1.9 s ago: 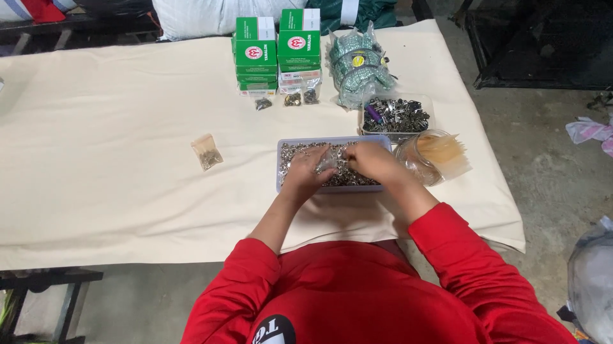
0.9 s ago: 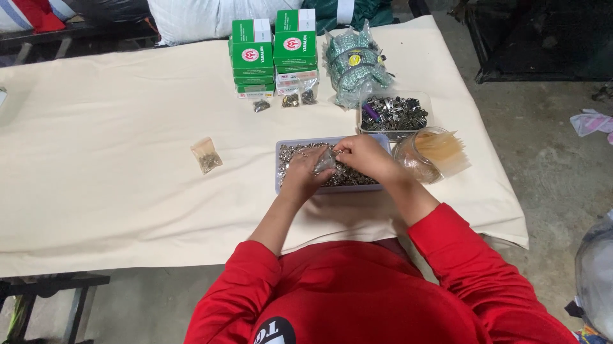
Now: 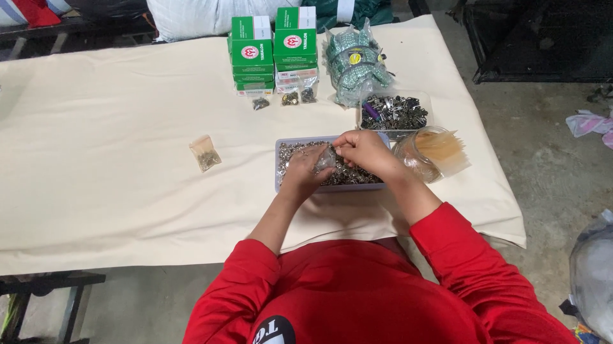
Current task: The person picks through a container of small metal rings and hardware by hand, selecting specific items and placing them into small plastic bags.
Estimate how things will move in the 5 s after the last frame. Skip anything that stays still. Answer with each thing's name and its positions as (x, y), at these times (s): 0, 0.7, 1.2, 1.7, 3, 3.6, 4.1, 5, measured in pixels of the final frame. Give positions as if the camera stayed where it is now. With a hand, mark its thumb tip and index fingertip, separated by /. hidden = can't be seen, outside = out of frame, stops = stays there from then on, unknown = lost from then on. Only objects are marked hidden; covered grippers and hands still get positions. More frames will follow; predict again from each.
right hand: (340, 151)/(335, 145) (345, 154)/(341, 153) (348, 160)/(343, 158) (348, 154)/(346, 148) (337, 176)/(336, 167) (347, 151)/(344, 144) (342, 151)/(339, 145) (342, 148)/(332, 148)

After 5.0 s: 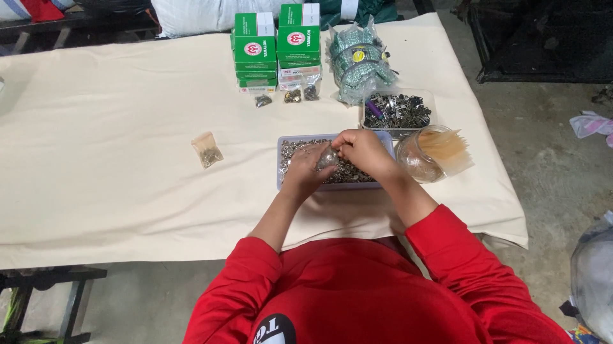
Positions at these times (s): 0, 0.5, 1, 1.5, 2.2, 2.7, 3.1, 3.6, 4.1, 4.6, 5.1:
small clear plastic zip bag: (328, 158) (326, 155) (332, 154) (330, 155) (325, 158) (321, 160) (317, 169) (316, 167) (312, 159) (319, 155) (320, 157)
left hand: (336, 170)/(328, 143) (336, 163)/(331, 137) (343, 176)/(341, 150) (341, 173)/(345, 164) (322, 153)/(328, 141) (317, 153)/(319, 147) (320, 157)/(330, 153) (322, 165)/(328, 156) (317, 157)/(319, 143) (326, 162)/(322, 144) (330, 165)/(325, 146)
right hand: (344, 147)/(334, 146) (338, 150)/(332, 149) (339, 135)/(332, 138) (335, 139)/(329, 137) (334, 144)/(327, 143) (328, 150)/(322, 143) (325, 158)/(322, 158) (325, 164)/(319, 163) (337, 144)/(327, 140) (337, 175)/(332, 169) (354, 150)/(352, 145)

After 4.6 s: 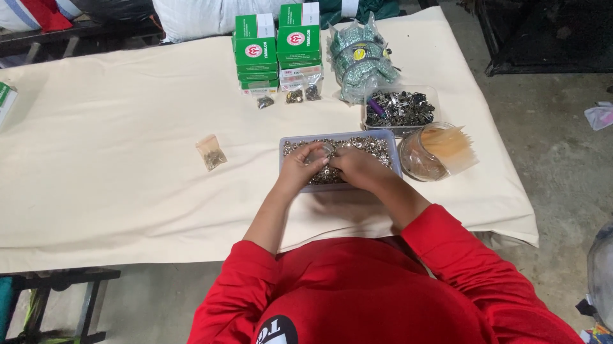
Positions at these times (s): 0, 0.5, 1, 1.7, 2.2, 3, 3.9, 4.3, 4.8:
right hand: (340, 175)/(335, 169) (357, 150)/(355, 144) (366, 154)/(361, 145) (347, 144)/(342, 138) (342, 147)/(337, 141) (359, 141)/(355, 130) (341, 157)/(330, 149) (341, 146)/(337, 138) (341, 145)/(341, 138)

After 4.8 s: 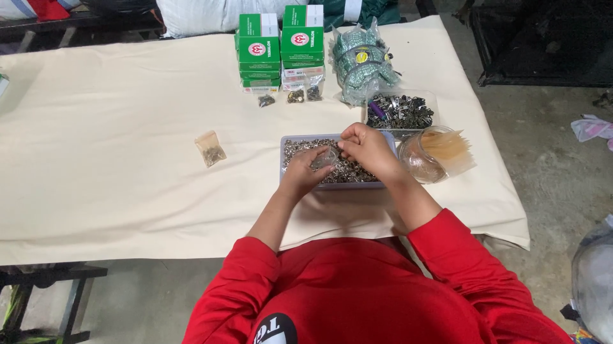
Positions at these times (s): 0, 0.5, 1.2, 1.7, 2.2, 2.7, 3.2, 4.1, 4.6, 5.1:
small clear plastic zip bag: (325, 159) (324, 160) (323, 160) (324, 159) (325, 158) (325, 160) (324, 164) (321, 156) (334, 156) (338, 157)
left hand: (332, 170)/(328, 147) (333, 169)/(329, 147) (331, 170)/(327, 148) (332, 171)/(328, 149) (332, 170)/(327, 150) (333, 170)/(328, 149) (335, 173)/(329, 156) (326, 161)/(318, 135) (338, 167)/(332, 136) (344, 174)/(348, 155)
right hand: (342, 145)/(342, 138) (333, 151)/(332, 150) (340, 146)/(335, 143) (341, 147)/(334, 139) (342, 146)/(332, 142) (332, 147)/(328, 143) (329, 156)/(335, 160) (332, 145)/(335, 145) (332, 146)/(333, 149) (341, 150)/(340, 149)

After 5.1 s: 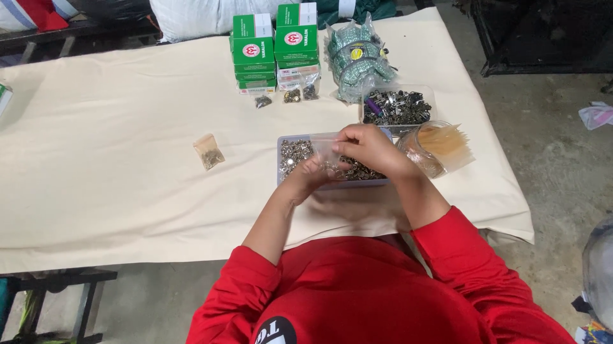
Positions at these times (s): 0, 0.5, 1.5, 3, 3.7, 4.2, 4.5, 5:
small clear plastic zip bag: (328, 158) (318, 162) (191, 162) (188, 157) stops
small amber-tinted plastic zip bag: hidden hidden hidden (332, 163) (348, 195) (345, 216) (330, 240) (328, 240)
left hand: (340, 173)/(343, 154) (318, 163)/(325, 160) (210, 174)/(190, 154) (334, 163)/(346, 150) (351, 196)/(358, 182) (355, 201)/(367, 205) (349, 233)/(356, 214) (346, 242)/(355, 220)
right hand: (337, 149)/(335, 147) (338, 156)/(334, 147) (383, 201)/(376, 195) (345, 204)/(338, 190) (345, 202)/(339, 193) (346, 225)/(343, 228) (344, 225)/(336, 230) (348, 229)/(335, 231)

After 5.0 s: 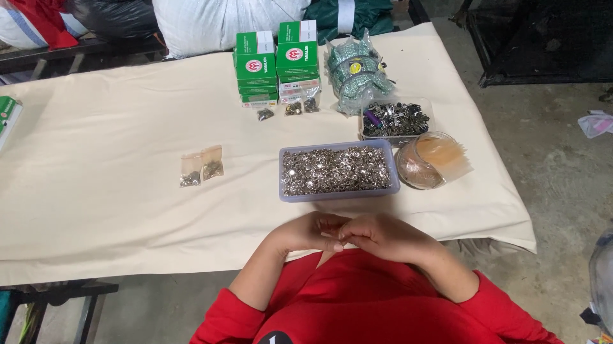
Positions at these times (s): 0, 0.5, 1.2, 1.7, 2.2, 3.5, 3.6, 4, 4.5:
small amber-tinted plastic zip bag: (329, 251) (329, 229) (310, 160) (318, 167) (313, 163) (314, 165) stops
left hand: (346, 253)/(355, 231) (343, 226)/(348, 213) (320, 166)/(309, 147) (327, 177)/(316, 154) (321, 172)/(311, 150) (323, 173)/(311, 151) stops
right hand: (348, 240)/(335, 242) (353, 218)/(332, 202) (353, 177)/(351, 172) (355, 157)/(349, 152) (353, 166)/(349, 155) (354, 154)/(349, 146) (353, 157)/(349, 149) (353, 154)/(348, 147) (348, 174)/(337, 158)

